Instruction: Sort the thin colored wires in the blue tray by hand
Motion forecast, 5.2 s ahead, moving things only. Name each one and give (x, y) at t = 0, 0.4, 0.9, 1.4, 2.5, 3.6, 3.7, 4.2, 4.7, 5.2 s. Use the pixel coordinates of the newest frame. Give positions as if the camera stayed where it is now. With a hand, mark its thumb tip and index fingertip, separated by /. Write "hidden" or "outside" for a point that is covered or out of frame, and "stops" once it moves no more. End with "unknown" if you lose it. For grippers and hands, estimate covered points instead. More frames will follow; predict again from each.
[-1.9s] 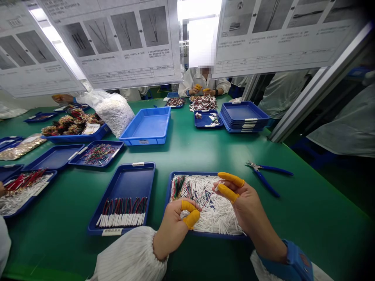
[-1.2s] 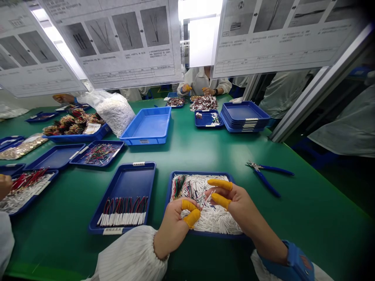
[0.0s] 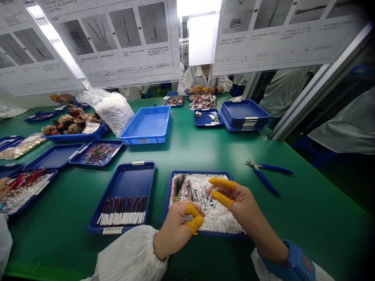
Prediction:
left hand: (204, 219)/(203, 223) (206, 222)/(204, 228) (204, 227)/(205, 234) (204, 227)/(207, 234) (203, 222)/(205, 227) (206, 220)/(207, 220) (206, 220)/(207, 219) (205, 217)/(204, 219) (204, 215)/(207, 223) (207, 219)/(208, 227)
right hand: (211, 196)/(209, 185) (215, 188)/(216, 180) (213, 188)/(210, 185) (215, 192)/(210, 185) (207, 204)/(203, 192) (197, 209)/(199, 209) (196, 210)/(200, 208) (200, 208)/(202, 211) (201, 204)/(196, 203) (204, 204)/(207, 207)

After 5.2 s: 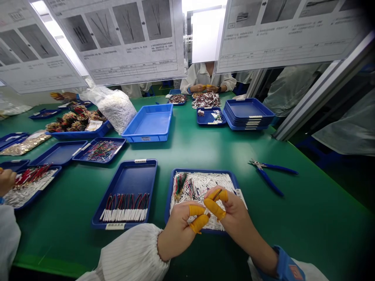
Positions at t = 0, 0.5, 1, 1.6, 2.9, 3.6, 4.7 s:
thin colored wire set with white sleeves: (209, 208) (207, 207) (205, 211) (196, 196) hidden hidden hidden
thin colored wire set with white sleeves: hidden hidden hidden hidden (181, 188) (203, 200) (208, 203)
left hand: (209, 217)/(210, 225) (210, 218)/(211, 219) (207, 219)/(200, 232) (194, 206)/(195, 206) (182, 206)/(185, 194) (205, 208)/(202, 210) (209, 212)/(206, 218)
right hand: (207, 203)/(209, 205) (208, 208)/(206, 211) (208, 197)/(210, 210) (212, 198)/(200, 189) (213, 199)/(205, 194) (205, 203)/(205, 200) (208, 197)/(211, 198)

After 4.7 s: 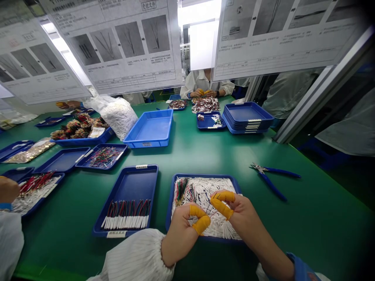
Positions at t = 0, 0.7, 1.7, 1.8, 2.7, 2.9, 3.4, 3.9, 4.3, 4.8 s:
thin colored wire set with white sleeves: (209, 209) (211, 214) (199, 199) (199, 199) (203, 203) (202, 200) (204, 203) stops
left hand: (210, 219)/(208, 225) (212, 225)/(208, 233) (200, 206)/(199, 210) (200, 207)/(200, 206) (202, 214)/(205, 210) stops
right hand: (210, 204)/(212, 204) (215, 203)/(215, 200) (210, 204)/(208, 204) (208, 201)/(208, 201) (209, 211)/(206, 210) (209, 203)/(206, 193) (212, 196)/(212, 187) (220, 190)/(221, 181) (219, 192)/(221, 184) (217, 193)/(219, 186)

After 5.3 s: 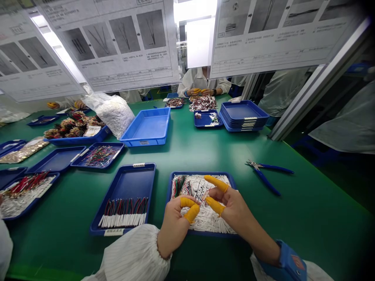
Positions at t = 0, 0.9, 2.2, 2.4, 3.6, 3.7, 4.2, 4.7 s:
thin colored wire set with white sleeves: (200, 200) (201, 200) (208, 206) (207, 207) (201, 206) (201, 205) (203, 202) (203, 202)
left hand: (199, 208)/(199, 206) (197, 209)/(200, 206) (205, 218)/(206, 223) (205, 217)/(206, 222) (202, 213)/(203, 215) (201, 211)/(203, 211) (204, 214)/(206, 214) (205, 214)/(205, 217)
right hand: (206, 201)/(205, 190) (219, 186)/(222, 179) (217, 189)/(218, 182) (213, 194)/(213, 186) (214, 193)/(213, 181) (213, 192)/(210, 183) (204, 204)/(201, 202) (204, 203)/(204, 203)

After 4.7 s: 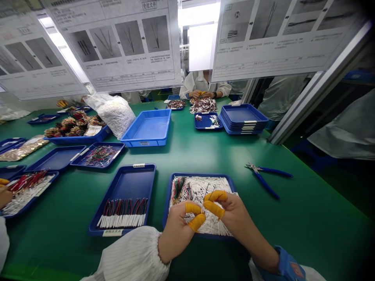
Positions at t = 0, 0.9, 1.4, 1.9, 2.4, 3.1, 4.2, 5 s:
thin colored wire set with white sleeves: (203, 204) (202, 207) (202, 206) (208, 208) (206, 208) (204, 209) (122, 222) hidden
left hand: (205, 216)/(205, 219) (206, 219)/(203, 223) (204, 215)/(205, 222) (209, 219)/(210, 223) (208, 221)/(207, 221) (202, 215)/(200, 228) (119, 227)/(123, 226) (201, 210)/(195, 213)
right hand: (204, 204)/(204, 204) (200, 207)/(201, 210) (201, 207)/(198, 208) (206, 208)/(204, 207) (204, 208)/(204, 211) (207, 197)/(207, 203) (200, 204)/(197, 198) (198, 201)/(203, 195)

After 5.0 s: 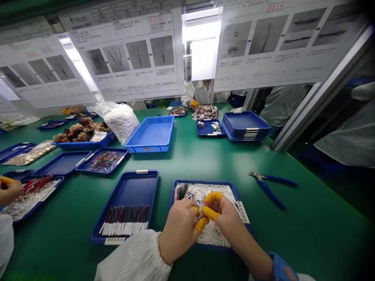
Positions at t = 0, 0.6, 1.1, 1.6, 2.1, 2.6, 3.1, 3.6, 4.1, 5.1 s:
thin colored wire set: (198, 209) (198, 207) (200, 210) (200, 211) (199, 208) (197, 207) (198, 212) (205, 212) (206, 214) (213, 222)
left hand: (204, 219)/(198, 222) (195, 215)/(198, 215) (196, 215)/(201, 213) (198, 218)/(201, 219) (200, 214)/(200, 214) (202, 218)/(200, 225) (200, 218)/(201, 224) (205, 221)/(206, 230) (211, 230)/(210, 245) (210, 230)/(207, 247)
right hand: (201, 209)/(207, 203) (199, 212)/(202, 198) (198, 216)/(199, 195) (207, 210)/(208, 193) (204, 215)/(198, 202) (201, 213)/(195, 212) (217, 201)/(213, 187) (207, 206)/(207, 203) (208, 201)/(208, 200) (214, 198)/(214, 196)

